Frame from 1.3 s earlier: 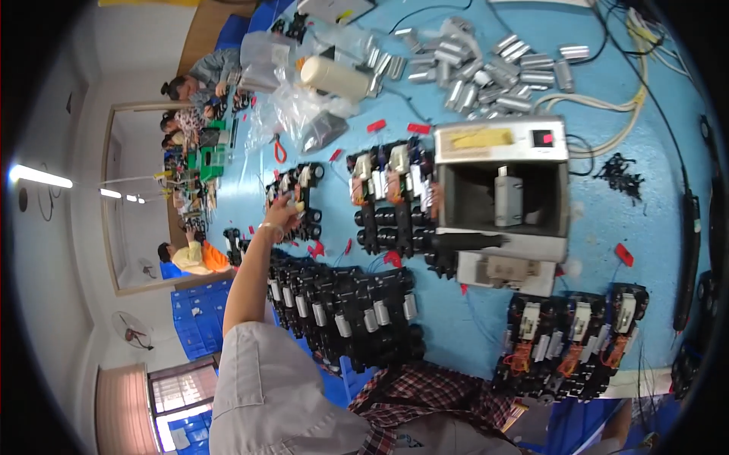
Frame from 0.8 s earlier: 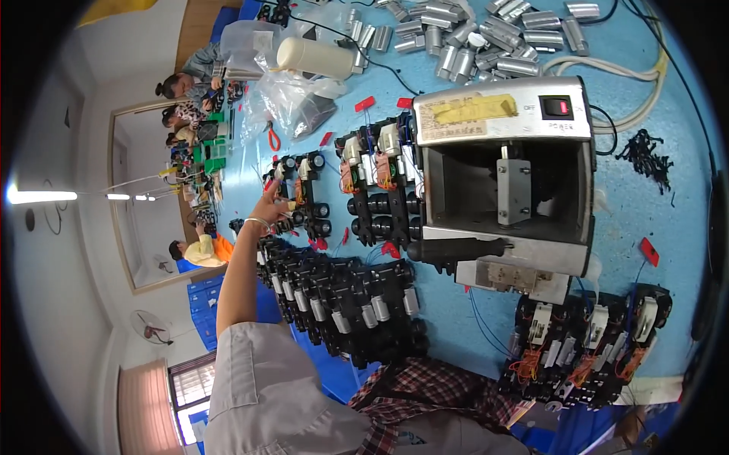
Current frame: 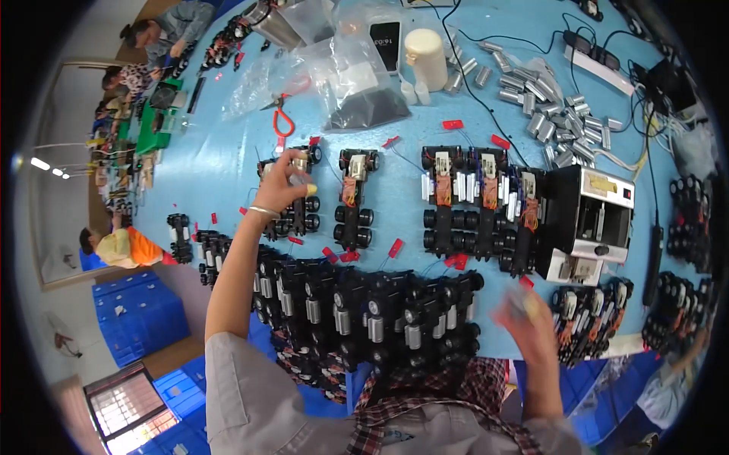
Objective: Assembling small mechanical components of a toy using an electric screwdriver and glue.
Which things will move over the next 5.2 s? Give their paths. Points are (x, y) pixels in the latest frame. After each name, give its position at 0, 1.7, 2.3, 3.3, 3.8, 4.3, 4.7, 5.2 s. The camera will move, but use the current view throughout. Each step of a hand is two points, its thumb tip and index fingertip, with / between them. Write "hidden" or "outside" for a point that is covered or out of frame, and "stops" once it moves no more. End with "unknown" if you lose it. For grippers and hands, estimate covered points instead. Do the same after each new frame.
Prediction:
black toy truck chassis: (355, 198) (401, 190) hidden (405, 167) stops
black toy truck chassis: (303, 193) (303, 193) (303, 193) (303, 193) (310, 189) (316, 189) (360, 185) (339, 202)
silver toy fuel tank: hidden hidden hidden (267, 191) (278, 192) (288, 192) (309, 196) (308, 184)
silver toy fuel tank: hidden hidden hidden (600, 412) (342, 173) (340, 178) (373, 162) (361, 188)
silver toy fuel tank: (298, 176) (374, 180) hidden hidden (394, 157) stops
silver toy fuel tank: (518, 304) hidden hidden (421, 152) stops
left hand: (308, 193)/(302, 161) (384, 182)/(393, 178) (455, 103)/(466, 81) (266, 192)/(264, 184) (298, 196)/(297, 166) (301, 199)/(303, 171) (316, 204)/(316, 185) (321, 188)/(321, 184)
right hand: (531, 302)/(515, 287) (406, 191)/(411, 157) (582, 369)/(583, 368) (602, 416)/(605, 406) (329, 172)/(329, 164) (321, 175)/(325, 176) (356, 170)/(356, 165) (345, 192)/(351, 185)

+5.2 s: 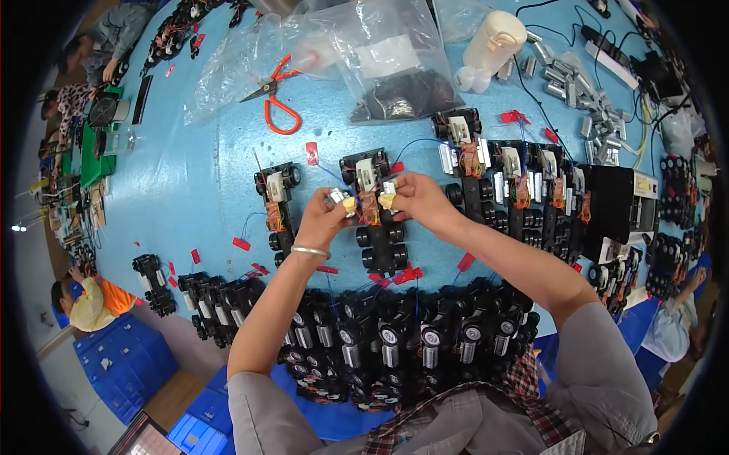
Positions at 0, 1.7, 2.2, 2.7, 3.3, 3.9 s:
black toy truck chassis: (374, 213) hidden hidden (428, 196) stops
silver toy fuel tank: (338, 198) hidden hidden hidden (405, 196) (405, 196)
silver toy fuel tank: (388, 190) hidden hidden hidden (442, 181) (442, 181)
silver toy fuel tank: hidden hidden hidden (234, 288) (259, 225) (272, 207)
silver toy fuel tank: hidden hidden hidden hidden (598, 300) (319, 190)
left hand: (350, 199)/(345, 193) (504, 100)/(511, 80) (493, 84)/(491, 74) (235, 299)/(219, 281) (255, 224)/(256, 220) (269, 211)/(270, 198)
right hand: (385, 200)/(387, 190) (599, 324)/(594, 324) (537, 248)/(533, 240) (539, 274)/(531, 262) (611, 308)/(591, 288) (323, 207)/(322, 183)

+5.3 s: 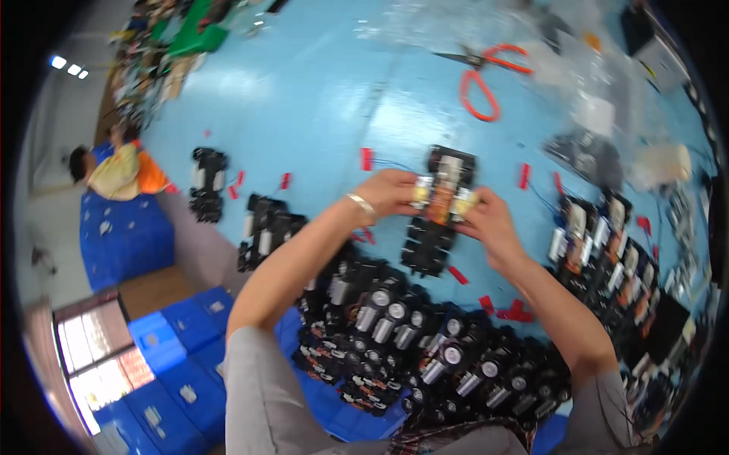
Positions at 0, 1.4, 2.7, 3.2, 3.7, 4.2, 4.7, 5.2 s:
black toy truck chassis: (440, 212) (570, 267) stops
small translucent glue bottle: (658, 331) (658, 331) (658, 331) (658, 331) (657, 327) (658, 396) (636, 415) (638, 416)
left hand: (419, 191)/(421, 191) (562, 391)/(567, 348) (586, 419)/(596, 411) (593, 416)/(604, 408) (593, 415)/(603, 409) (602, 416)/(613, 405) (606, 416)/(616, 405) (606, 417)/(615, 410)
right hand: (455, 208)/(457, 203) (625, 411)/(629, 407) (649, 358)/(655, 344) (648, 345)/(657, 336) (654, 326)/(661, 315) (653, 400)/(661, 385) (632, 417)/(637, 410) unknown

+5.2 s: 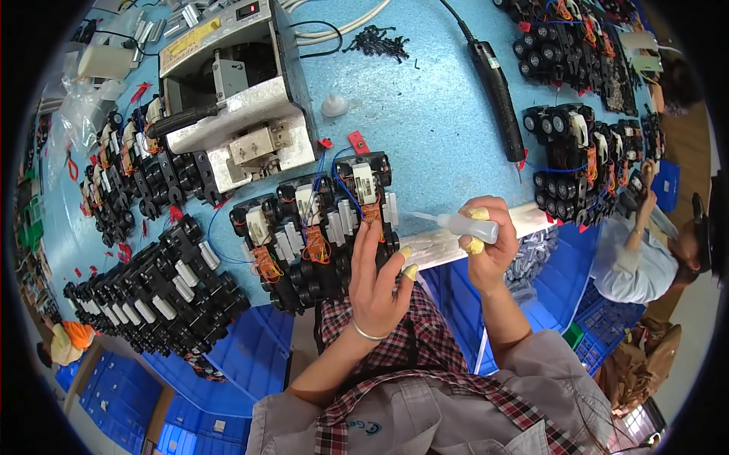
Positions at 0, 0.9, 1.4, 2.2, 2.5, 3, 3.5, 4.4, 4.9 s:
small translucent glue bottle: (479, 230) (474, 236) (422, 236) (418, 248) (413, 250) (413, 251) (387, 241) (339, 262) (331, 262)
left hand: (405, 267)/(400, 250) (407, 266)/(401, 246) (413, 263)/(403, 243) (416, 266)/(405, 237) (417, 267)/(405, 236) (417, 271)/(405, 243) (360, 292)/(342, 269) (376, 285)/(367, 269) (376, 283)/(370, 265)

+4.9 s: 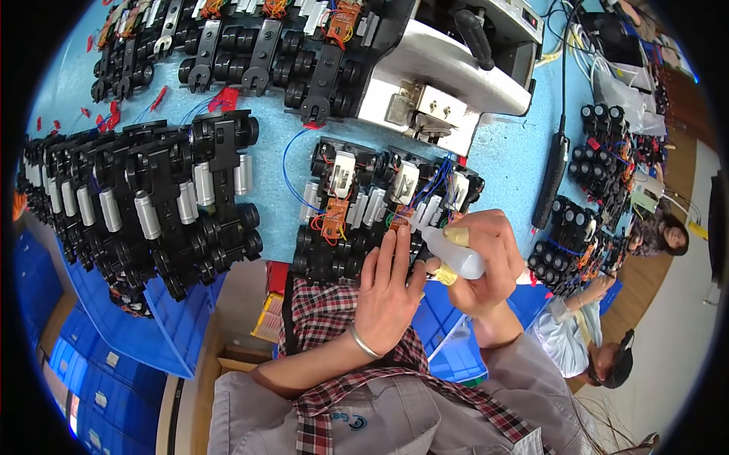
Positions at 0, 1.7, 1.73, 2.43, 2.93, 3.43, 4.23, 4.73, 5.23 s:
small translucent glue bottle: (454, 254) (466, 269) (465, 271) (383, 239) (367, 248) (592, 100) outside outside outside
left hand: (416, 281)/(417, 262) (367, 265)/(360, 240) (369, 265)/(363, 239) (381, 258)/(365, 233) (380, 264)/(370, 241) (377, 273)/(362, 231) (368, 89)/(350, 55) (374, 80)/(362, 47) (361, 83)/(367, 54)
right hand: (429, 259)/(455, 234) (418, 285)/(459, 237) (418, 291)/(459, 239) (370, 244)/(374, 216) (361, 255)/(357, 225) (618, 103)/(583, 52) outside outside outside

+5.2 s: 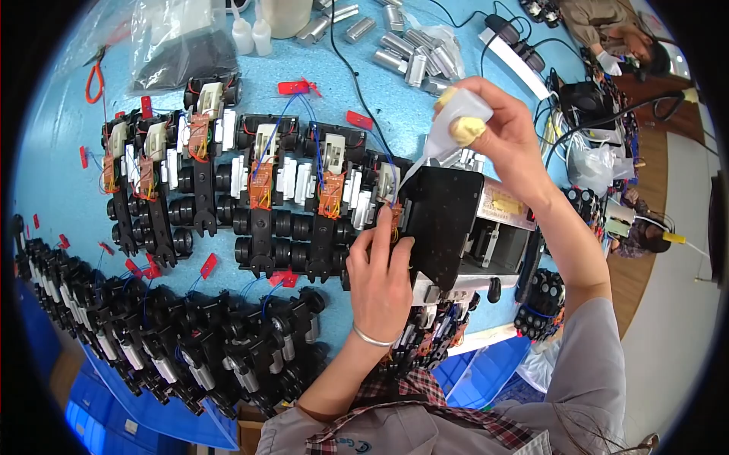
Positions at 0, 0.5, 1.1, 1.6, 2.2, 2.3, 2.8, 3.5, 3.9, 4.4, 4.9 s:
small translucent glue bottle: (456, 123) (414, 138) (401, 150) (411, 105) (413, 111) (401, 104) (342, 118) (335, 131) (322, 106) (311, 106) hidden
left hand: (399, 263)/(403, 241) (401, 262)/(404, 243) (406, 264)/(406, 242) (378, 252)/(369, 233) (371, 246)/(359, 225) (373, 247)/(361, 226) (380, 252)/(369, 230) (380, 253)/(368, 231) (344, 244)/(323, 223) (319, 226)/(293, 208) (321, 233)/(294, 217)
right hand: (448, 133)/(438, 101) (405, 160)/(400, 129) (397, 174)/(393, 146) (405, 125)/(399, 87) (400, 131)/(397, 96) (394, 124)/(386, 85) (332, 146)/(332, 97) (330, 160)/(325, 115) (312, 137)/(308, 93) (298, 138)/(291, 90) unknown

